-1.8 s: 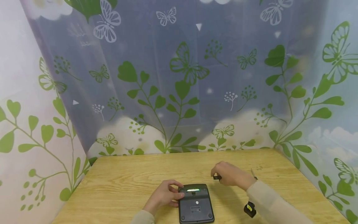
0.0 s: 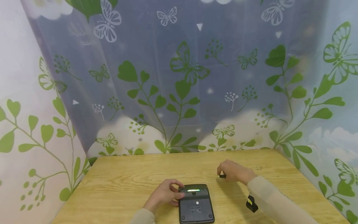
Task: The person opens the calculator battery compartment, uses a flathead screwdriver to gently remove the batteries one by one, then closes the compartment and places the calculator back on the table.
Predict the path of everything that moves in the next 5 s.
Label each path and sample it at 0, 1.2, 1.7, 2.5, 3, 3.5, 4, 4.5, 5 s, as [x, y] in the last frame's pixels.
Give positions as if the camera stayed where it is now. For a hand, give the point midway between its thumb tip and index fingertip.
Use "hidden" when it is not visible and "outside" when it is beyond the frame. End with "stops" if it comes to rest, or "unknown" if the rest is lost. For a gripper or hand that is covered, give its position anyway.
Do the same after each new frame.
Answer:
black battery cover: [223, 176] [225, 176] [227, 176] [227, 176] [229, 175] stops
right hand: [219, 174] [221, 174] [224, 174] [225, 173] [226, 171] stops

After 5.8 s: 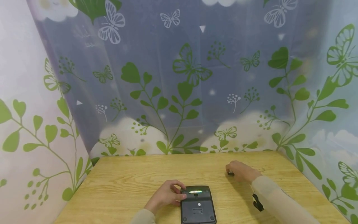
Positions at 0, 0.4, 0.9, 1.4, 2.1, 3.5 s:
right hand: [229, 172] [227, 171] [224, 170] [227, 170] [242, 176] [256, 181]

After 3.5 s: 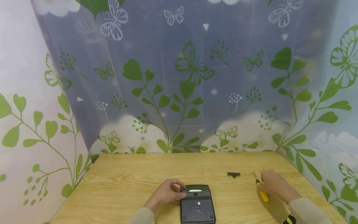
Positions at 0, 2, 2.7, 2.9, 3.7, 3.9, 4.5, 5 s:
yellow-handled flathead screwdriver: [260, 187] hidden [230, 175] [229, 176] [219, 176] [217, 177] [214, 178] [212, 177]

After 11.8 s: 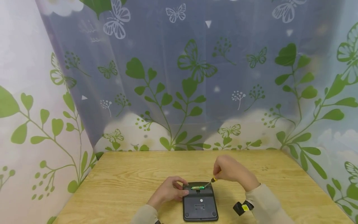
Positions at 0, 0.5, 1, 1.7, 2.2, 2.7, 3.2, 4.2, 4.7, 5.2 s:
right hand: [213, 175] [212, 170] [210, 167] [211, 170] [209, 169] [211, 170] [209, 168] [212, 170] stops

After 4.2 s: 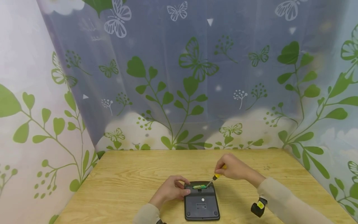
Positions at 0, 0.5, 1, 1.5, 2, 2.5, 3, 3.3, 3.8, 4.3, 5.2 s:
yellow-handled flathead screwdriver: [217, 175] [218, 176] [218, 175] [217, 176] [218, 177] [219, 177] [221, 179] [222, 181] [225, 185] [228, 189] [252, 183]
right hand: [213, 169] [214, 170] [214, 169] [213, 170] [214, 171] [216, 173] [219, 177] [222, 179] [224, 183] [226, 186] [248, 181]

